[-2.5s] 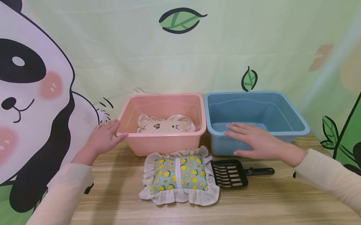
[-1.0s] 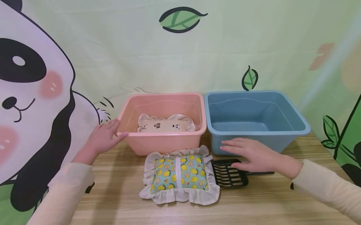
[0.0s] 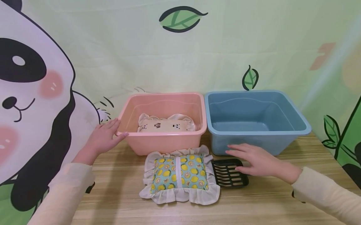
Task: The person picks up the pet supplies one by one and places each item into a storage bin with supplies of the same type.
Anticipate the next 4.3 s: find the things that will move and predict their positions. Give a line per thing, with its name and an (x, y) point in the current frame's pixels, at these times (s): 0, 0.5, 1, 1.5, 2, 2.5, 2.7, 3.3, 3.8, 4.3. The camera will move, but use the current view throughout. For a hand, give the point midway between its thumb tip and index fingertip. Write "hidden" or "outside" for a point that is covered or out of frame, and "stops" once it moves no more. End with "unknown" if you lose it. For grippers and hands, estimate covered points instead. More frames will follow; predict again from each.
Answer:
right hand: (225, 157) (227, 158) (230, 160) (233, 162) (235, 164) (237, 165) (239, 165) (241, 165) (242, 164) (244, 165)

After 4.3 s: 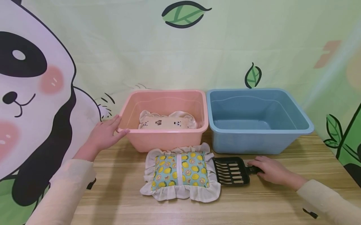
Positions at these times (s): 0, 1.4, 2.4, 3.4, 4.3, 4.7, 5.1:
black slotted litter scoop: (238, 170) (236, 169) (234, 170) (228, 169) (222, 169) (220, 166) (219, 162)
right hand: (245, 163) (248, 163) (245, 160) (239, 158) (235, 156) (234, 154) (235, 151)

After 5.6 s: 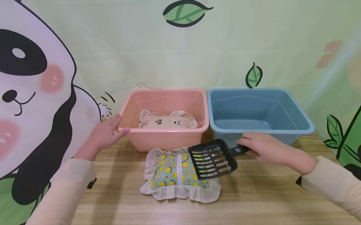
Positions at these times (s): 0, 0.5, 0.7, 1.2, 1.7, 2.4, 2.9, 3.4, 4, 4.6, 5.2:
black slotted litter scoop: (220, 157) (220, 151) (220, 148) (221, 142) (223, 133) (226, 126) (230, 121) (232, 115) (233, 110) (234, 106) (234, 104)
right hand: (235, 146) (236, 141) (236, 139) (237, 133) (239, 126) (242, 120) (246, 116) (248, 110) (249, 107) (249, 103) (249, 101)

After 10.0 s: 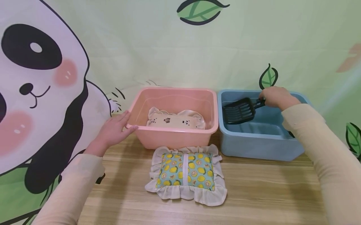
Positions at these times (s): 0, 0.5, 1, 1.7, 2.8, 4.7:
black slotted litter scoop: (244, 109) (244, 113) (244, 113) (243, 115) (242, 120) hidden
right hand: (254, 103) (254, 105) (253, 106) (249, 106) (250, 113) unknown

